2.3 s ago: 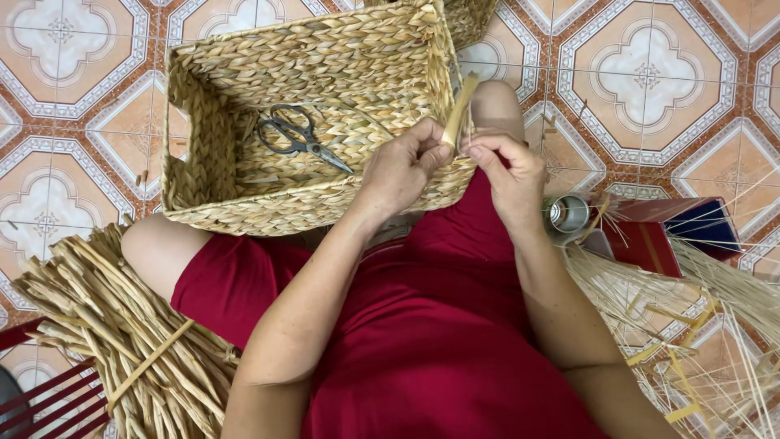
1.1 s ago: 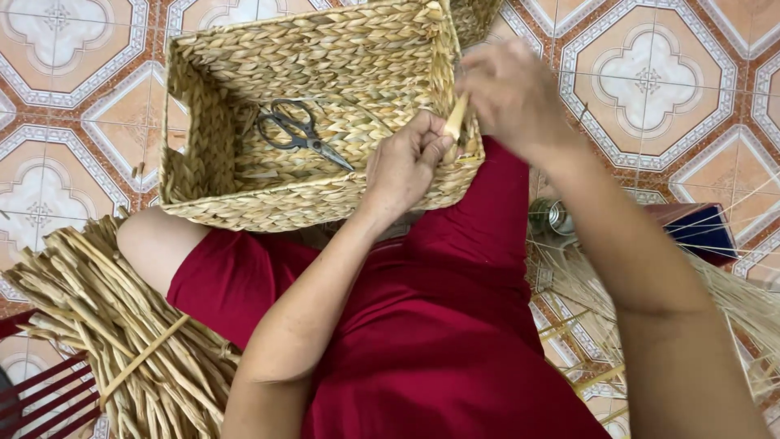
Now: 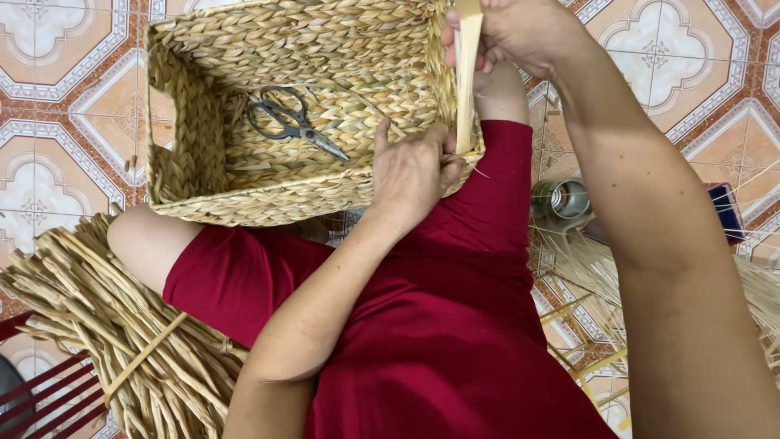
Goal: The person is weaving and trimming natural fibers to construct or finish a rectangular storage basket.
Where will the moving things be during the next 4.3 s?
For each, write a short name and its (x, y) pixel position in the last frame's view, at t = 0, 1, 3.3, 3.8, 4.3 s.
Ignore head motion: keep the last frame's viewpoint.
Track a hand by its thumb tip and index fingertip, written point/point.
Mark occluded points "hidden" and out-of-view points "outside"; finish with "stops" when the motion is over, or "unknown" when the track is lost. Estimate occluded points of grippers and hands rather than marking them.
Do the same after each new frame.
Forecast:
flat dried fiber strip: (467, 67) (456, 146) hidden (467, 71) (453, 84)
left hand: (456, 163)/(444, 147) (447, 145)/(437, 149) (457, 175)/(451, 157) (453, 167)/(444, 150) (451, 164)/(440, 147)
right hand: (453, 10)/(448, 30) (480, 198)/(479, 199) unknown

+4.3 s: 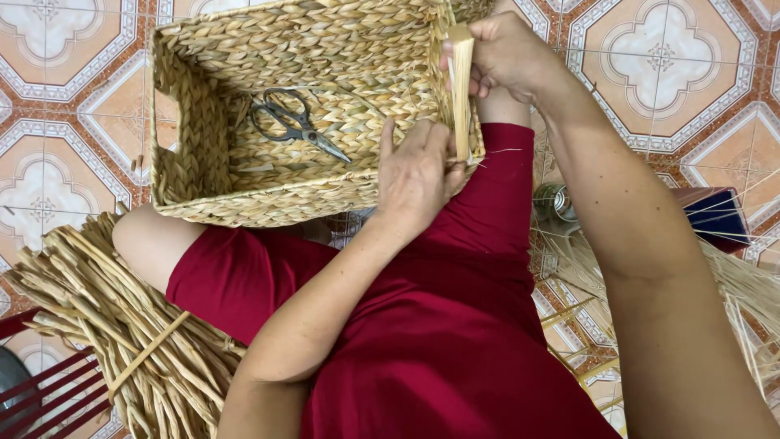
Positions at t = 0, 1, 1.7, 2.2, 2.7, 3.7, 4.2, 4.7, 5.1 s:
flat dried fiber strip: (461, 85) (470, 88) (462, 97) (458, 98) (461, 97) (599, 211) (549, 73) (539, 63) (498, 77)
left hand: (458, 166)/(447, 148) (466, 163)/(456, 151) (462, 151)/(448, 153) (462, 150)/(449, 155) (462, 153)/(448, 156) (461, 156)/(454, 150) (455, 166)/(463, 157) (467, 167)/(461, 158) (464, 166)/(454, 154)
right hand: (445, 46)/(444, 63) (464, 104)/(457, 100) (498, 165)/(499, 164) (509, 184)/(518, 161) (481, 175)/(489, 169) (588, 212)/(576, 211) (592, 20)/outside outside/(549, 17) (511, 15)/(488, 39)

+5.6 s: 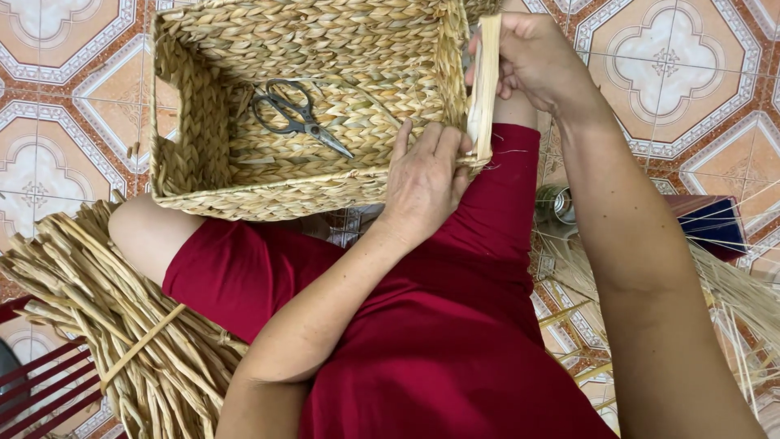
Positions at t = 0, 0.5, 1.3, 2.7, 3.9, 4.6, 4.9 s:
flat dried fiber strip: (486, 79) (477, 81) (475, 84) (482, 79) (468, 75) (454, 83) (466, 91)
left hand: (460, 170)/(462, 145) (470, 166)/(466, 152) (464, 166)/(466, 150) (473, 146)/(464, 141) (462, 153)/(469, 144) (475, 164)/(464, 150) (470, 154)/(460, 153)
right hand: (487, 31)/(473, 48) (470, 66)/(460, 62) (461, 79)/(454, 71) (479, 171)/(487, 161) (488, 123)/(486, 106) (483, 134)/(482, 133) (481, 172)/(486, 167)

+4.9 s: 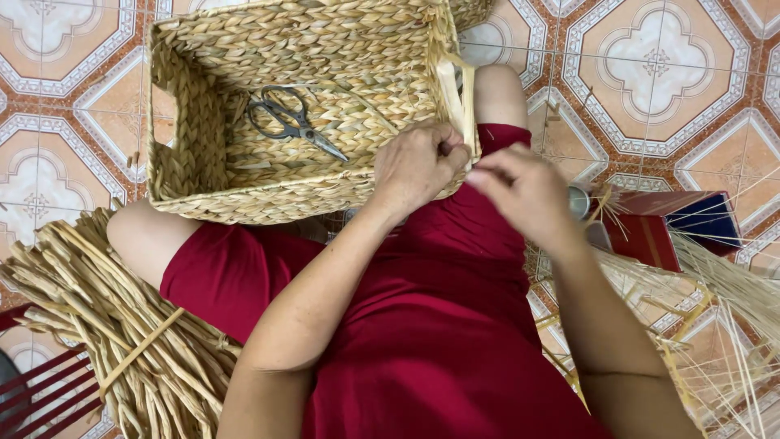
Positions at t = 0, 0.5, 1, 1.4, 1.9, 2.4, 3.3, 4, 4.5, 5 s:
woven rectangular basket: (307, 110) (307, 110) (311, 106) (307, 103) (283, 108) (282, 113) (213, 97) (226, 97) (238, 91) (228, 97)
flat dried fiber strip: (458, 91) (594, 215) (598, 180) (542, 140) (521, 57) (439, 120) (309, 100) (333, 85) (329, 188) (313, 195)
left hand: (463, 153)/(454, 152) (461, 153)/(447, 153) (466, 162)/(454, 153) (449, 156)/(449, 152) (331, 182)/(331, 164) (295, 262)/(299, 244) (268, 196)/(268, 213) (273, 199)/(280, 197) (255, 197)/(275, 182) (269, 215)/(265, 200)
right hand: (474, 170)/(479, 165) (547, 218)/(538, 183) (603, 189)/(574, 210) (573, 125)/(548, 129) (544, 54)/(495, 59) (457, 129)/(399, 128) (268, 39)/(275, 69) (304, 66)/(304, 37) (322, 180)/(332, 167) (328, 189)/(353, 184)

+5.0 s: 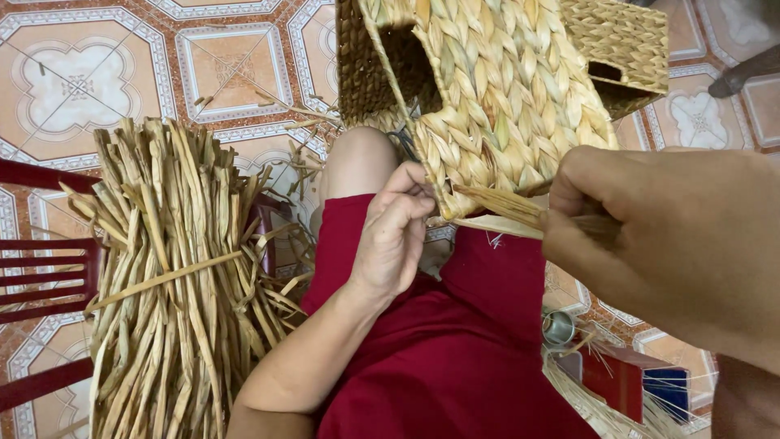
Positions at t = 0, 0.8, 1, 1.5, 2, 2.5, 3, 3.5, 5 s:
woven rectangular basket: (469, 98) (466, 91) (472, 83) (480, 73) (480, 76) (480, 77) (470, 82) (524, 115) (428, 147)
black-handled scissors: (403, 144) (403, 144) (403, 144) (403, 144) (403, 144) (403, 144) (403, 144) (403, 144) (328, 127)
flat dried fiber strip: (512, 212) (493, 200) (487, 193) (467, 187) (469, 199) (411, 126) (499, 166) stops
left hand: (426, 202)/(433, 189) (430, 185)/(435, 175) (411, 162)/(414, 159) (373, 152)/(371, 126) (429, 184)/(435, 176) (403, 108)/(399, 116) (383, 182)/(382, 163) (379, 174)/(354, 146) (351, 171)/(351, 160)
right hand: (546, 217)/(579, 224) (492, 191)/(520, 189) (488, 192)/(483, 168) (494, 166)/(469, 145) (493, 175)/(476, 148) (491, 161)/(478, 156) (548, 166)/(571, 109) (676, 175)/(661, 129) (542, 239)/(539, 222)

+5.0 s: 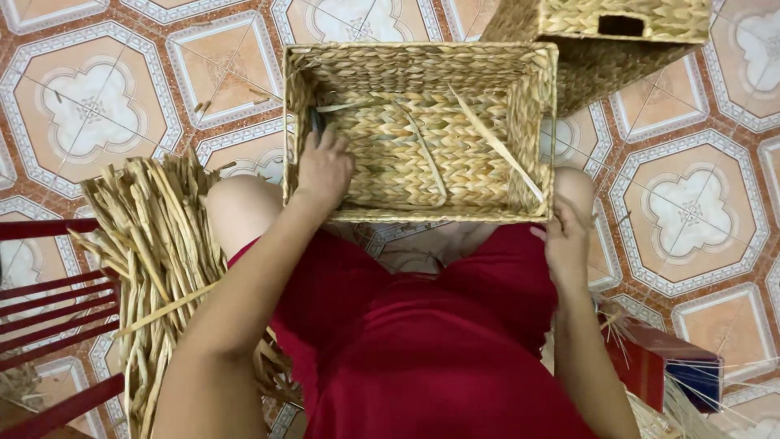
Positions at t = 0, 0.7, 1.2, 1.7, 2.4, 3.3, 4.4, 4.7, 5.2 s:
woven rectangular basket: (419, 132) (425, 128) (442, 125) (442, 125) (442, 125) (442, 114) (422, 128) stops
black-handled scissors: (317, 124) (326, 125) (495, 203) (599, 217) (673, 203) (639, 203) (598, 209) (559, 207) (583, 208)
flat dried fiber strip: (497, 144) (497, 144) (497, 144) (497, 144) (507, 130) (472, 147) (395, 138) (391, 148) (438, 122)
left hand: (346, 166)/(346, 155) (337, 157)/(345, 155) (447, 214)/(462, 211) (543, 227)/(558, 207) (532, 168)/(540, 146) (533, 181)/(530, 172) (434, 160)/(438, 154) (425, 161)/(447, 152) (433, 135)/(435, 128)
right hand: (552, 214)/(549, 195) (568, 216)/(566, 199) (491, 243)/(474, 222) (557, 258)/(572, 229) (642, 231)/(660, 183) (640, 233)/(645, 196) (586, 236)/(588, 201) (540, 231)/(544, 200) (548, 225)/(550, 202)

